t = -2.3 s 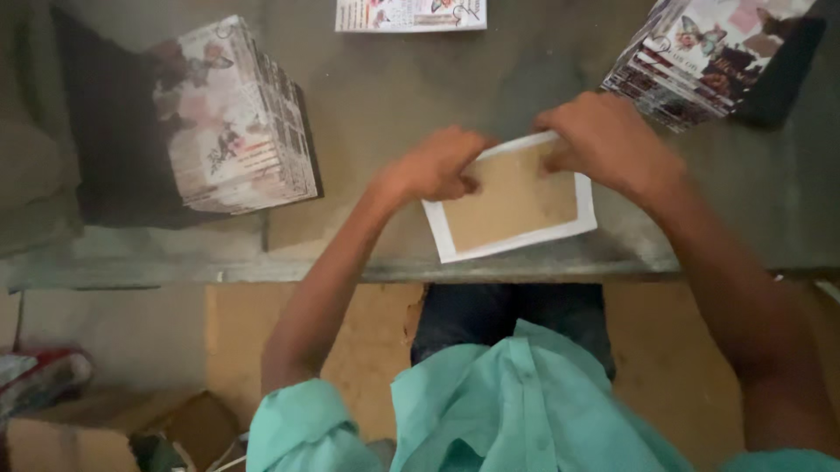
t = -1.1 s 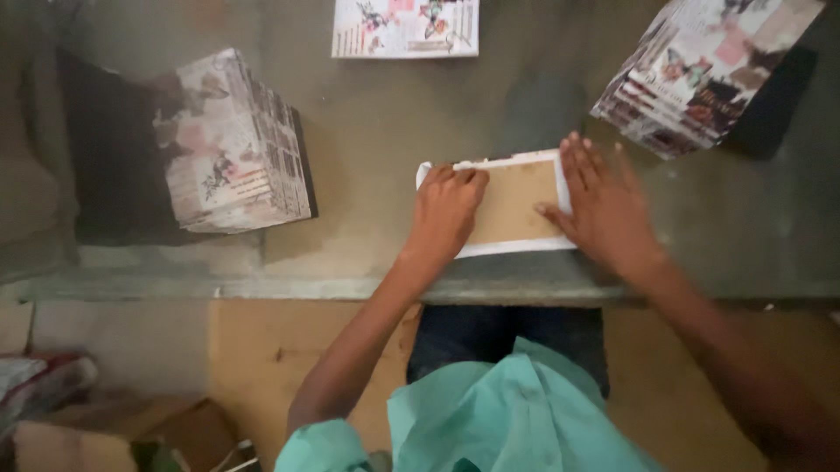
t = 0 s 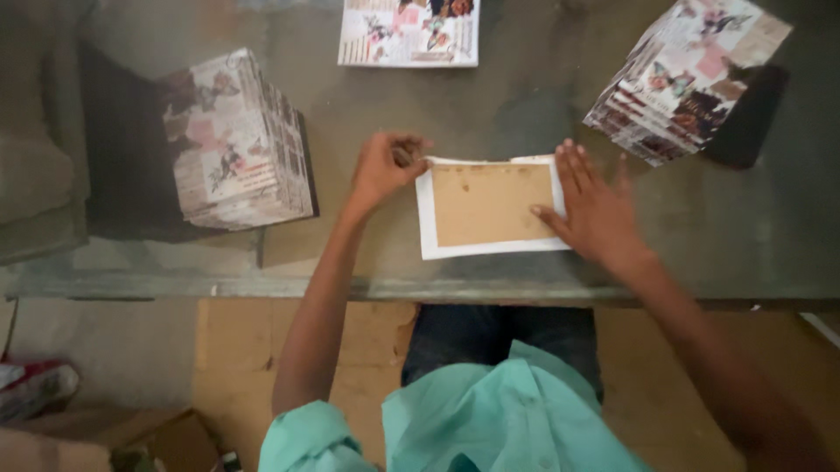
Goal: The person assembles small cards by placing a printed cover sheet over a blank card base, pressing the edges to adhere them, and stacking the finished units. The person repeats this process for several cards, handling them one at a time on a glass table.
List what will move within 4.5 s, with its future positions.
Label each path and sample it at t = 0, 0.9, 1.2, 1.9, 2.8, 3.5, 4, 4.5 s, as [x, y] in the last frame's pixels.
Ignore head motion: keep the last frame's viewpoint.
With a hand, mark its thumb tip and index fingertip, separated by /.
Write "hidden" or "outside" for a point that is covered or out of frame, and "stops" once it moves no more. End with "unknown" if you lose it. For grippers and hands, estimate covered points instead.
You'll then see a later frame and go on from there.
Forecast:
cardboard card with floral printed cover: [491, 206] [492, 213] [499, 212] [489, 209] [503, 265] [499, 228] stops
left hand: [427, 163]/[425, 148] [467, 213]/[494, 182] [472, 214]/[497, 181] [409, 221]/[384, 179] [460, 249]/[494, 174] [466, 222]/[482, 193] [476, 226]/[491, 199] [513, 259]/[484, 191]
right hand: [537, 207]/[564, 148] [496, 233]/[503, 177] [501, 228]/[519, 168] [512, 221]/[571, 161] [554, 269]/[551, 238] [525, 222]/[525, 192] [502, 255]/[522, 199] [508, 259]/[545, 196]

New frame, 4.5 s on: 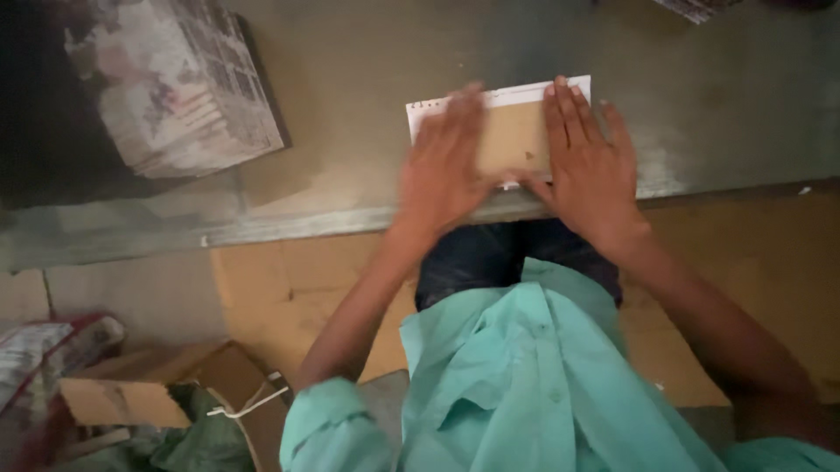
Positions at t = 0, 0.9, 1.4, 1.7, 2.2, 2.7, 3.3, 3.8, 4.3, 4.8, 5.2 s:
cardboard card with floral printed cover: [501, 136] [511, 139] [505, 161] [502, 157] [497, 145] [491, 161] [487, 162] [486, 174] [486, 170] [536, 141] [521, 153]
left hand: [517, 174]/[477, 94] [478, 116]/[474, 108] [451, 80]/[466, 94] [465, 80]/[476, 84] [454, 82]/[465, 80] [472, 133]/[480, 96] [515, 24]/outside [603, 38]/outside [537, 83]/[498, 82] [483, 137]/[496, 125] [446, 101]/[471, 117]
right hand: [513, 175]/[553, 92] [534, 152]/[628, 72] [564, 66]/[543, 91] [543, 78]/[537, 84] [533, 90]/[526, 56] [526, 110]/[532, 80] [504, 157]/[501, 112] [497, 162]/[603, 64] [489, 206]/[555, 98] [554, 124]/[555, 93] [586, 75]/[568, 86]

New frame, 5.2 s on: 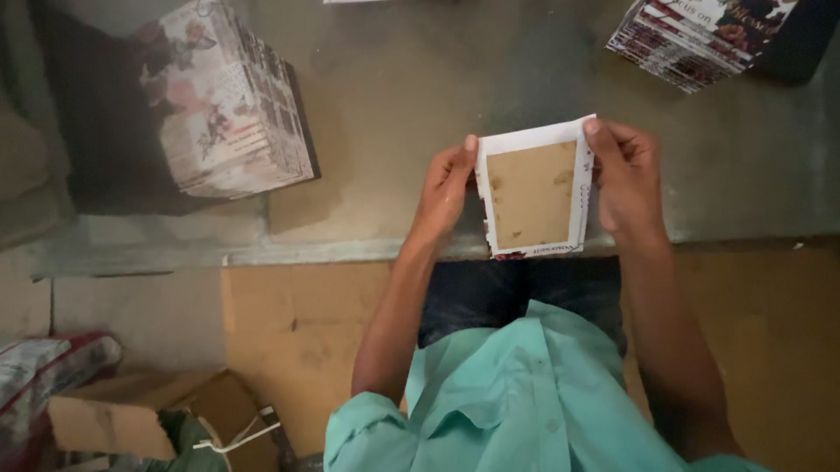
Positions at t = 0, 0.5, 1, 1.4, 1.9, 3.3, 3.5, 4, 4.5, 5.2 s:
cardboard card with floral printed cover: [533, 191] [513, 195] [492, 197] [483, 214] [490, 211] [464, 209] [397, 94] [221, 103] [192, 145] [192, 145]
left hand: [466, 142]/[487, 156] [480, 140]/[487, 146] [459, 143]/[464, 136] [458, 194]/[461, 137] [453, 100]/[457, 95] [490, 160]/[480, 154] [300, 102]/[291, 101] [272, 138]/[202, 102] [441, 406]/[348, 199] unknown
right hand: [593, 125]/[576, 134] [556, 138]/[551, 132] [540, 152]/[533, 127] [519, 171]/[516, 161] [500, 221]/[493, 158] [483, 233]/[539, 157] [538, 193]/[569, 156] [533, 196]/[551, 163] [688, 192]/[726, 152] [835, 195]/outside

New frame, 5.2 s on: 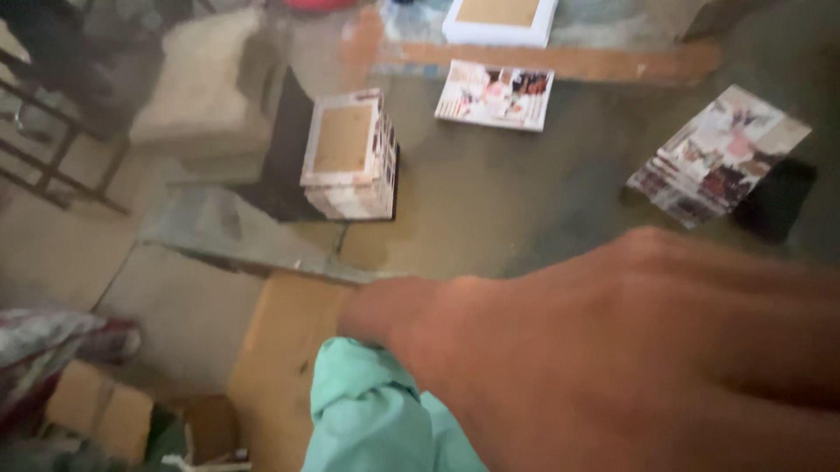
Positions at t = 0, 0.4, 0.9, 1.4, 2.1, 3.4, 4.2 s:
stained cardboard card with floral printed cover: [495, 96] [491, 92] [487, 88] [503, 71] [498, 71] [499, 77] [589, 120]
left hand: outside [680, 284]/[746, 235] [531, 120]/[538, 85] [539, 90]/[535, 88] [535, 103]/[526, 102] [524, 92]/[517, 90] [574, 179]/[570, 174]
right hand: [736, 252]/[754, 223] [738, 324]/[751, 294] [709, 284]/[721, 257] [604, 267]/[610, 257] [603, 267]/[603, 260] [607, 273]/[605, 267] [580, 179]/[605, 162]

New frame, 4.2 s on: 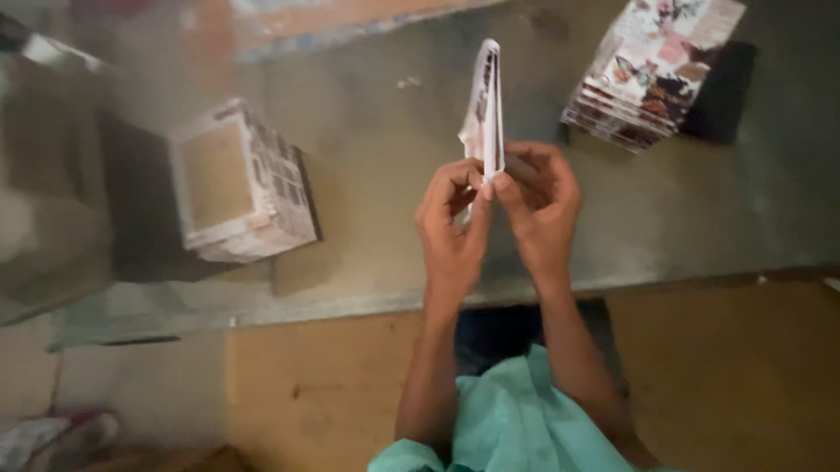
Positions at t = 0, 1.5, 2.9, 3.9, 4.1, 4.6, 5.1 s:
stained cardboard card with floral printed cover: [482, 115] [447, 173] [291, 245] [482, 253] [482, 229] [476, 223] [482, 221]
butterfly printed cover cards: [499, 111] [481, 171] [412, 110] stops
left hand: [488, 184]/[482, 178] [468, 224]/[448, 216] [212, 327]/[209, 309] [433, 240]/[452, 224] [438, 211]/[450, 194] [404, 234]/[413, 207] [460, 195]/[443, 207]
right hand: [496, 180]/[520, 145] [501, 207]/[498, 201] [529, 63]/[473, 68] [508, 218]/[501, 194] [513, 197]/[506, 183] [502, 232]/[510, 169] [498, 244]/[540, 163]

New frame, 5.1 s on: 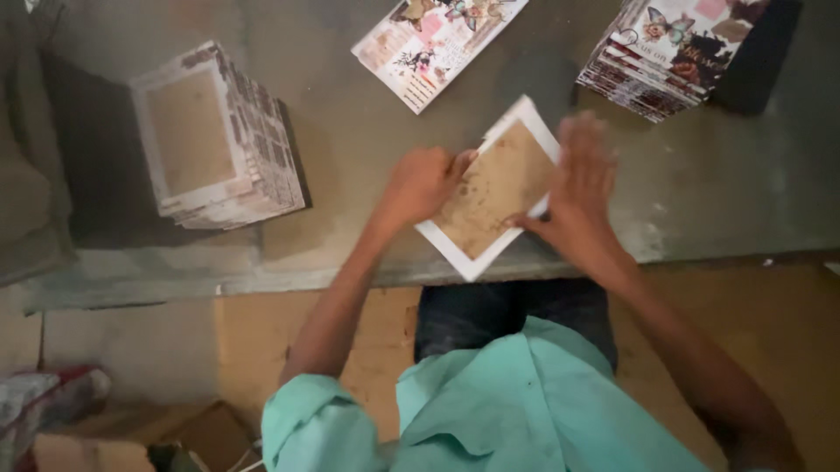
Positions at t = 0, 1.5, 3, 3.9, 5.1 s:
stained cardboard card with floral printed cover: [496, 187] [509, 203] [522, 210] [504, 212] [501, 222]
left hand: [473, 158]/[453, 171] [459, 205]/[478, 166] [480, 174]/[500, 179] [465, 143]/[473, 155] [497, 159]/[500, 144]
right hand: [512, 213]/[567, 123] [578, 154]/[577, 119] [582, 151]/[557, 156] [543, 158]/[532, 149] [511, 218]/[506, 155]

